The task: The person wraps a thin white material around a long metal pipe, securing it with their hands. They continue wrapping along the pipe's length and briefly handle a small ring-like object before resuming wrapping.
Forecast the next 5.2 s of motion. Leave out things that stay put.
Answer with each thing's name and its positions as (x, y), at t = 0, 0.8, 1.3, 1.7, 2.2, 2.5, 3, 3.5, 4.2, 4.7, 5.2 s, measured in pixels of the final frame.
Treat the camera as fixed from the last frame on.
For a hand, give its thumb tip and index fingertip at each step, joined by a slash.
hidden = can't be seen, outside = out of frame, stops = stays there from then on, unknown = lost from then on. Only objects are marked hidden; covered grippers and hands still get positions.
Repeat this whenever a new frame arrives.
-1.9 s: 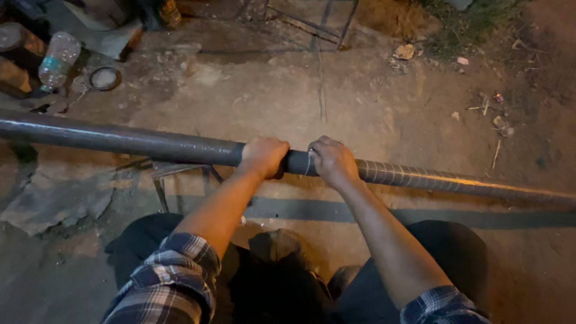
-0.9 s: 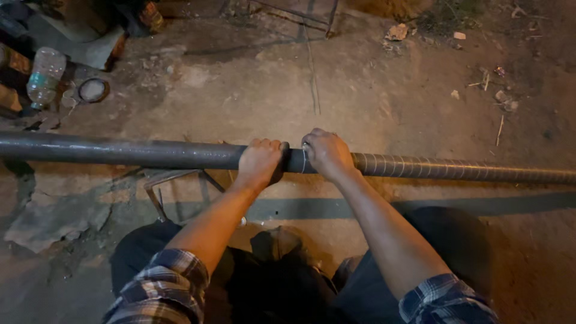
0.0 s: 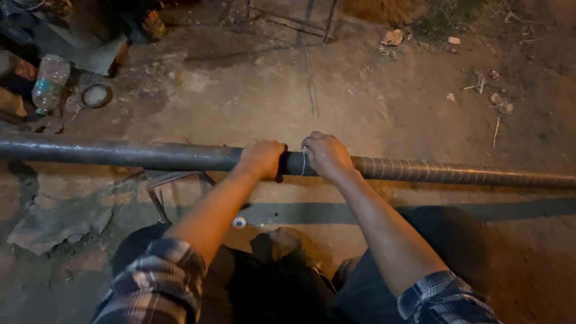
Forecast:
small white chalk piece: (304, 149) (305, 149) (307, 147) (306, 150) (333, 112) (343, 105) (343, 106) (347, 97) (353, 106) (342, 116) (346, 112)
left hand: (278, 180)/(281, 158) (278, 181)/(280, 155) (279, 162)/(286, 148) (281, 167)/(285, 151) (278, 184)/(280, 169) (255, 231)/(255, 219) (262, 224)/(258, 213) (283, 184)/(284, 158) (283, 179)/(294, 152) (250, 220)/(246, 209) (252, 223)/(247, 213)
right hand: (305, 149)/(305, 149) (308, 150)/(306, 150) (308, 149)/(306, 147) (306, 150)/(305, 149) (333, 111)/(332, 109) (348, 103)/(345, 101) (349, 103)/(348, 101) (355, 94)/(352, 94) (358, 103)/(357, 100) (345, 116)/(344, 109) (350, 110)/(350, 105)

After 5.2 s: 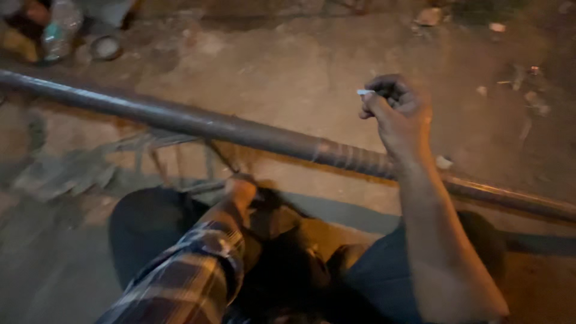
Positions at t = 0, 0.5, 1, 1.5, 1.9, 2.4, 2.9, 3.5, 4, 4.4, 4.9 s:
small white chalk piece: (365, 93) (437, 67) (432, 67) (432, 75) (371, 81) (303, 156) (313, 149) (311, 154) (304, 158) stops
left hand: (254, 198)/(249, 187) (249, 198)/(243, 188) (251, 197)/(245, 186) (253, 194)/(247, 183) (251, 179)/(247, 169) (279, 156)/(281, 138) (297, 160)/(296, 137) (303, 166)/(301, 141) (296, 162)/(291, 133) stops
right hand: (370, 92)/(371, 86) (444, 73)/(447, 67) (438, 73)/(440, 67) (439, 81)/(439, 77) (379, 87)/(378, 79) (304, 157)/(302, 149) (318, 153)/(315, 142) (318, 155)/(313, 145) (310, 163)/(309, 150) (315, 165)/(312, 154) (315, 168)/(310, 158)

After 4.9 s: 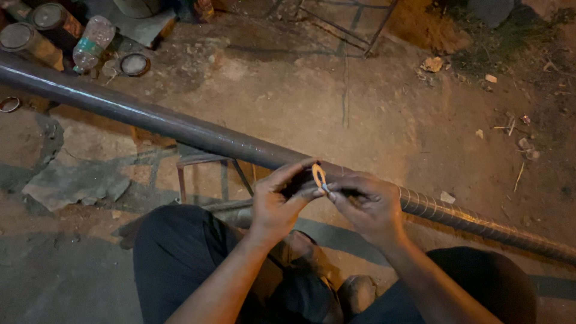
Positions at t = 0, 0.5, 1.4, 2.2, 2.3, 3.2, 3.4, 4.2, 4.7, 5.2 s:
small white chalk piece: (326, 188) (326, 184) (320, 193) (359, 181) (360, 182) (323, 193) (321, 195) (320, 193) (333, 187) (328, 191)
small pale stone ring: (319, 176) (318, 180) (315, 182) (310, 176) (308, 175) (315, 185) stops
left hand: (319, 190)/(314, 160) (316, 195)/(313, 165) (316, 197)/(313, 166) (308, 190)/(306, 161) (311, 195)/(306, 161) (316, 202)/(314, 167) (316, 201)/(315, 168) (313, 199)/(313, 168) (315, 206)/(309, 165) (320, 206)/(314, 167)
right hand: (334, 195)/(331, 184) (333, 192)/(330, 183) (329, 199)/(326, 188) (368, 190)/(369, 179) (369, 192)/(369, 180) (329, 204)/(328, 194) (328, 204)/(326, 190) (332, 201)/(331, 188) (344, 194)/(339, 183) (337, 198)/(332, 186)

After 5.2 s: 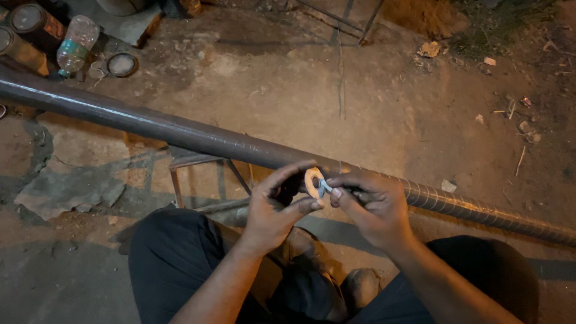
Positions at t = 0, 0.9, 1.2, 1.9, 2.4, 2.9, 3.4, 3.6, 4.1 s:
small white chalk piece: (327, 187) (320, 192) (323, 190) (317, 193) (321, 190) (319, 188) (314, 192) (316, 191) (331, 192)
left hand: (319, 204)/(312, 164) (319, 202)/(311, 162) (317, 204)/(312, 164) (310, 200)/(312, 166) (311, 199)/(314, 167) (309, 199)/(313, 168) (306, 197)/(311, 167) (305, 197)/(310, 165) (309, 202)/(310, 166)
right hand: (337, 194)/(330, 182) (331, 197)/(326, 185) (334, 197)/(328, 184) (328, 202)/(323, 192) (330, 201)/(326, 188) (331, 199)/(327, 185) (326, 200)/(321, 188) (326, 200)/(321, 187) (342, 201)/(337, 189)

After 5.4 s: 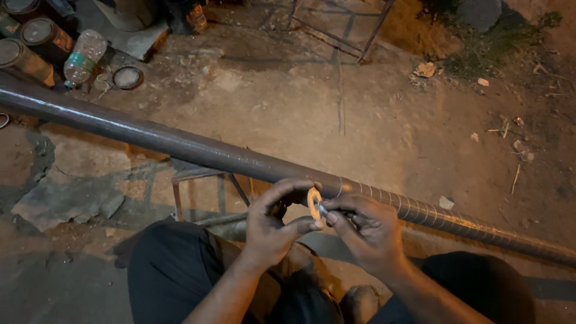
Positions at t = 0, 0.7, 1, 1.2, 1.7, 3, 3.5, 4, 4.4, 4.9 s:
small white chalk piece: (323, 211) (320, 213) (321, 212) (321, 214) (321, 211) (321, 210) (372, 202) (365, 202) (360, 201) (323, 210)
right hand: (333, 217)/(328, 204) (330, 218)/(327, 209) (333, 217)/(327, 206) (332, 219)/(327, 206) (331, 220)/(326, 208) (338, 220)/(334, 205) (377, 209)/(373, 195) (370, 209)/(365, 200) (365, 210)/(361, 201) (332, 218)/(329, 208)

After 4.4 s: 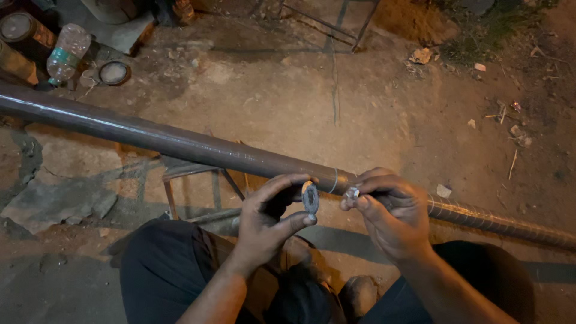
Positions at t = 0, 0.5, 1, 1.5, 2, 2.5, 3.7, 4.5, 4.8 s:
small white chalk piece: (356, 193) (319, 203) (315, 204) (316, 207) (340, 188) (330, 202) (318, 209) (320, 210) (318, 214)
left hand: (313, 220)/(307, 177) (312, 220)/(304, 179) (312, 220)/(304, 179) (310, 220)/(303, 180) (309, 216)/(301, 174) (314, 214)/(312, 192) (320, 216)/(315, 199) (311, 212)/(312, 208) (308, 204)/(308, 204)
right hand: (361, 202)/(357, 193) (328, 212)/(324, 201) (329, 213)/(323, 200) (328, 213)/(323, 201) (348, 197)/(346, 183) (339, 209)/(338, 194) (333, 211)/(330, 196) (329, 215)/(322, 204) (327, 217)/(321, 207)

